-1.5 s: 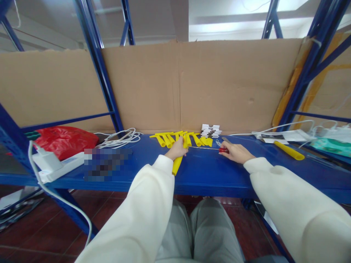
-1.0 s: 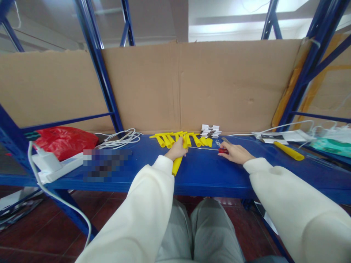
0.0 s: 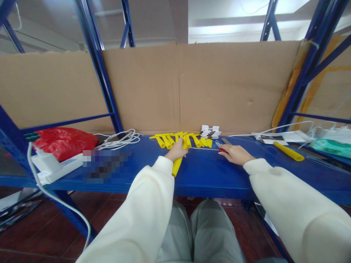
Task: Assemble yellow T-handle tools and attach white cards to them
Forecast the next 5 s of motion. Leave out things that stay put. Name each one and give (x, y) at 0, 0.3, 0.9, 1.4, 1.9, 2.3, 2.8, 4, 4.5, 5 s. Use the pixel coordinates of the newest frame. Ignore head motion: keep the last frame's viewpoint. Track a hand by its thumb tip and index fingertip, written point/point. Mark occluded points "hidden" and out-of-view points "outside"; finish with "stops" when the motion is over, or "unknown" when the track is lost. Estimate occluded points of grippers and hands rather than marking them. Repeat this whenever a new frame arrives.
yellow T-handle tool: (179, 159) (179, 159) (179, 160) (179, 160) (179, 159) (179, 153) (186, 143) (188, 150) stops
left hand: (186, 152)/(187, 144) (186, 152)/(186, 144) (186, 152)/(187, 144) (187, 152)/(187, 144) (187, 148)/(187, 141) (184, 139)/(181, 132) (189, 142)/(195, 135) (192, 150)/(199, 147) stops

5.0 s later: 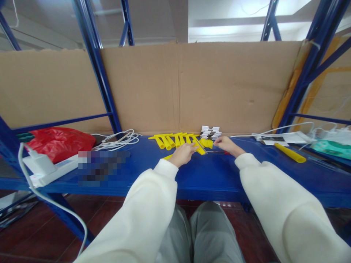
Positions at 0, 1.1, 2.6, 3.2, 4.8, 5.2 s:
left hand: (192, 151)/(199, 149) (192, 152)/(200, 149) (192, 152)/(203, 144) (198, 148)/(193, 132) (198, 151)/(194, 138) (198, 152)/(195, 139)
right hand: (213, 144)/(212, 146) (200, 150)/(201, 152) (201, 142)/(202, 138) (224, 146)/(221, 147) (222, 148)/(221, 147) (210, 138)/(211, 142)

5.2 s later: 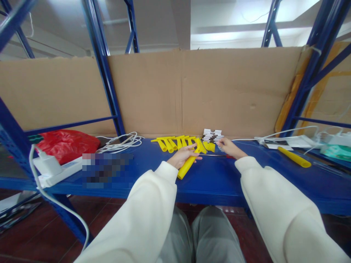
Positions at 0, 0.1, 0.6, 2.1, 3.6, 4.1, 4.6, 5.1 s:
red-handled screwdriver: (226, 156) (226, 156) (226, 156) (226, 156) (227, 155) (231, 153) (229, 148) (229, 148)
left hand: (200, 155)/(197, 142) (201, 155)/(197, 142) (201, 155)/(200, 143) (201, 157)/(202, 144) (195, 150)/(190, 138) (193, 152)/(189, 142) stops
right hand: (212, 141)/(214, 145) (209, 141)/(210, 144) (200, 142)/(205, 146) (201, 143)/(203, 147) (224, 156)/(229, 156) (228, 154)/(233, 153) (225, 150)/(230, 149) (225, 150)/(230, 149)

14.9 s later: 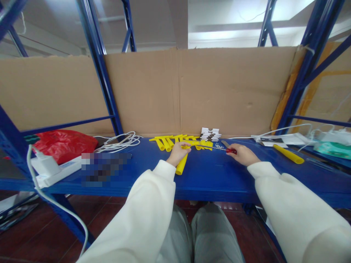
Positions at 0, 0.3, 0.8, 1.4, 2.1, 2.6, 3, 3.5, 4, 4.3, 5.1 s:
left hand: (191, 149)/(191, 146) (191, 150)/(188, 146) (191, 151)/(185, 145) (190, 152)/(187, 148) (190, 152)/(187, 148) (189, 152)/(186, 147) (190, 151)/(186, 148) (189, 151)/(185, 149) (190, 152)/(186, 150) (189, 150)/(185, 148) (181, 146)/(181, 144)
right hand: (227, 151)/(227, 152) (227, 151)/(227, 152) (229, 155)/(228, 155) (237, 155)/(230, 153) (238, 150)/(232, 149) (236, 150)/(229, 148) (235, 151)/(228, 150) (235, 151)/(228, 151) (235, 151)/(229, 150) (235, 151)/(229, 151) (232, 146)/(228, 145)

